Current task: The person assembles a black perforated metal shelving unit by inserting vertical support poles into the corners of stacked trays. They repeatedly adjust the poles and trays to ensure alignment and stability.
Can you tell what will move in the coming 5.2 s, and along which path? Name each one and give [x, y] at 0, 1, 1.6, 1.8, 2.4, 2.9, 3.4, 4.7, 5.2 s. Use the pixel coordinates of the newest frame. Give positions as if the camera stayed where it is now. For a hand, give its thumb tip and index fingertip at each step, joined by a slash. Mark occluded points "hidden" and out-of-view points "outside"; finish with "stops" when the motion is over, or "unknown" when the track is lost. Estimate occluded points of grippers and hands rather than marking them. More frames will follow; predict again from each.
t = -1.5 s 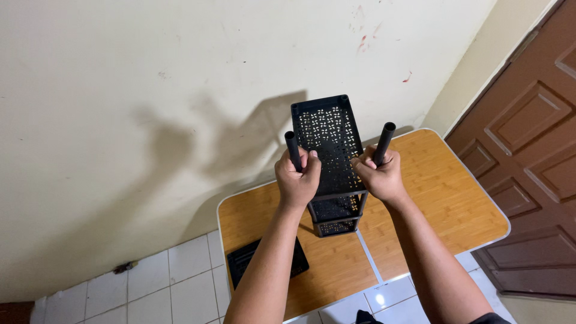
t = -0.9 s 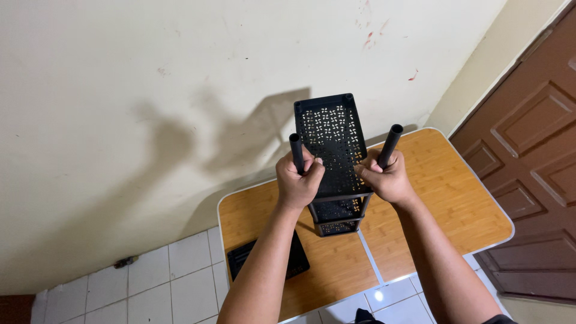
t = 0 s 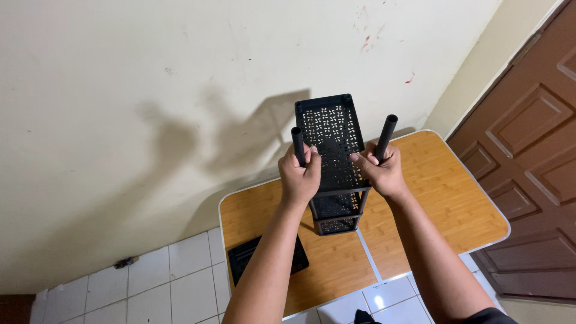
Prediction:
left hand: [315, 148]/[307, 162] [313, 151]/[305, 166] [314, 150]/[307, 163] [314, 152]/[305, 165] [315, 157]/[300, 171] [314, 162]/[299, 172] [314, 155]/[301, 167] [315, 151]/[304, 163] [317, 150]/[303, 166]
right hand: [354, 156]/[379, 166] [355, 159]/[376, 173] [365, 157]/[370, 169] [356, 157]/[376, 176] [355, 165]/[379, 176] [354, 173]/[383, 174] [354, 167]/[378, 173] [356, 156]/[374, 170] [350, 153]/[371, 173]

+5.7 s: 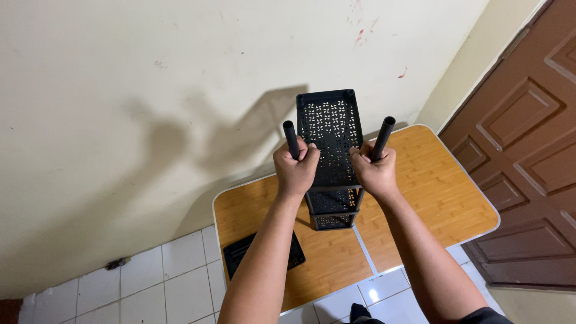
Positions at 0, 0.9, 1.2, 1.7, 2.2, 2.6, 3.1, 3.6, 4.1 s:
left hand: [314, 145]/[300, 161] [315, 150]/[300, 164] [314, 144]/[304, 159] [314, 143]/[303, 157] [318, 151]/[306, 168] [316, 149]/[307, 167] [311, 138]/[311, 153] [310, 137]/[309, 142] [310, 136]/[308, 140]
right hand: [351, 149]/[370, 167] [352, 158]/[374, 167] [353, 154]/[375, 166] [355, 146]/[371, 164] [353, 148]/[374, 167] [351, 155]/[375, 167] [351, 151]/[374, 163] [346, 174]/[358, 173] [340, 189]/[365, 180]

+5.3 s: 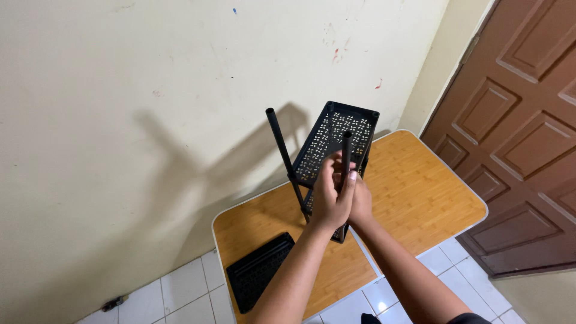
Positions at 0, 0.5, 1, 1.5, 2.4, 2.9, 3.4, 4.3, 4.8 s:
black perforated tiered rack: [331, 160] [336, 161] [348, 166] [361, 165] [358, 179] [353, 186] [353, 191] [337, 189] [334, 181]
black support pole: [281, 144] [281, 144] [285, 134] [295, 121] [302, 105] [305, 101] [315, 104] [319, 95] [319, 88]
black support pole: [346, 162] [344, 165] [338, 166] [323, 160] [293, 146] [281, 140] [276, 136] [266, 125] [267, 114]
left hand: [352, 174]/[344, 157] [360, 172]/[353, 171] [352, 166]/[345, 178] [337, 163]/[330, 174] [307, 148]/[301, 161] [295, 146]/[291, 155] [291, 146]/[285, 154] [299, 167]/[265, 161] [300, 179]/[289, 164]
right hand: [332, 184]/[334, 181] [339, 198]/[346, 188] [366, 192]/[374, 163] [376, 181]/[384, 157] [362, 195]/[378, 182] [357, 208]/[366, 195] [352, 227]/[350, 210] [322, 228]/[317, 204] [310, 210]/[313, 191]

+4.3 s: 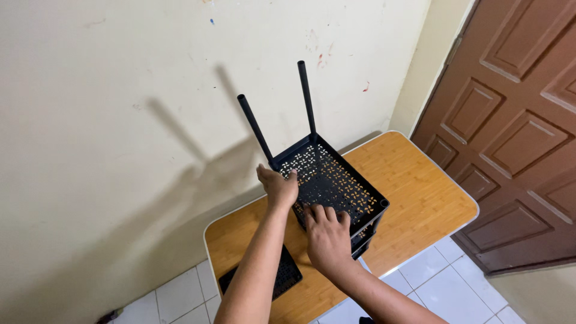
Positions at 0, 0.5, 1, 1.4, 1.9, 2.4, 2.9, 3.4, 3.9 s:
black perforated tiered rack: [329, 191] [326, 183] [316, 185] [314, 183] [313, 179] [315, 178] [312, 182] [321, 187] [321, 187]
black support pole: [307, 99] [307, 92] [307, 88] [309, 85] [306, 83] [308, 81] [309, 80] [320, 89] [320, 89]
black support pole: [256, 130] [258, 120] [254, 109] [255, 105] [254, 102] [256, 99] [261, 96] [281, 102] [281, 102]
left hand: [292, 170]/[258, 165] [293, 182]/[282, 167] [283, 174]/[277, 157] [282, 167]/[271, 157] [284, 170]/[273, 159] [285, 171]/[267, 162] [264, 187]/[247, 177] [223, 214]/[205, 203] [194, 231]/[185, 225]
right hand: [315, 231]/[308, 207] [303, 213]/[306, 194] [341, 169]/[338, 144] [339, 166]/[336, 146] [337, 159]/[332, 140] [330, 160]/[335, 141] [322, 159]/[334, 138] [263, 189]/[271, 165] [240, 203]/[248, 182]

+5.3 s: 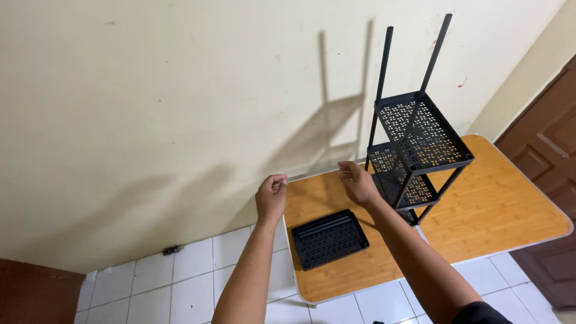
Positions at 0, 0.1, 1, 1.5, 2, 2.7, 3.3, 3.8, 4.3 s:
black support pole: [322, 225] [322, 225] [322, 225] [322, 225] [323, 223] [322, 224] [309, 201] [302, 177] [323, 161]
left hand: [285, 180]/[285, 178] [287, 183]/[287, 180] [312, 218]/[310, 215] [313, 228]/[310, 226] [312, 232]/[310, 227] [309, 234]/[309, 229] [291, 212]/[291, 203] [280, 188]/[269, 177] [309, 164]/[304, 155]
right hand: [341, 173]/[341, 164] [342, 176]/[343, 166] [343, 209]/[345, 198] [339, 220]/[340, 209] [339, 225]/[336, 215] [340, 223]/[337, 218] [341, 200]/[331, 192] [343, 178]/[333, 173] [362, 179]/[358, 172]

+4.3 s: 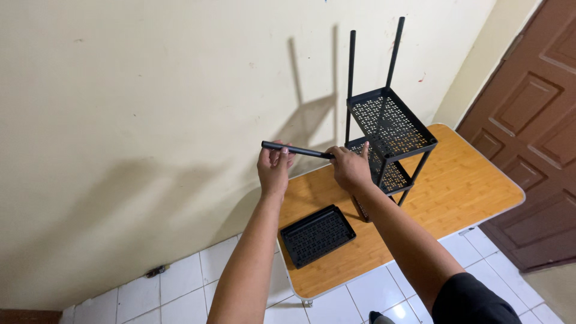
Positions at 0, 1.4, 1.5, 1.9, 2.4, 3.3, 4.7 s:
black perforated tiered rack: [389, 144] [386, 128] [385, 127] [381, 127] [382, 126] [378, 128] [379, 123]
black support pole: [299, 150] [357, 106] [353, 105] [354, 103] [355, 102] [364, 92] [361, 93]
left hand: [285, 150]/[281, 143] [350, 97]/[348, 95] [347, 96]/[345, 93] [355, 93]/[352, 90] [359, 96]/[354, 92] [365, 94]/[366, 83] [367, 89]/[362, 103]
right hand: [333, 159]/[329, 154] [371, 154]/[365, 128] [370, 152]/[363, 129] [363, 151]/[359, 132] [353, 147]/[350, 128] [354, 137]/[353, 130] [354, 129]/[348, 128]

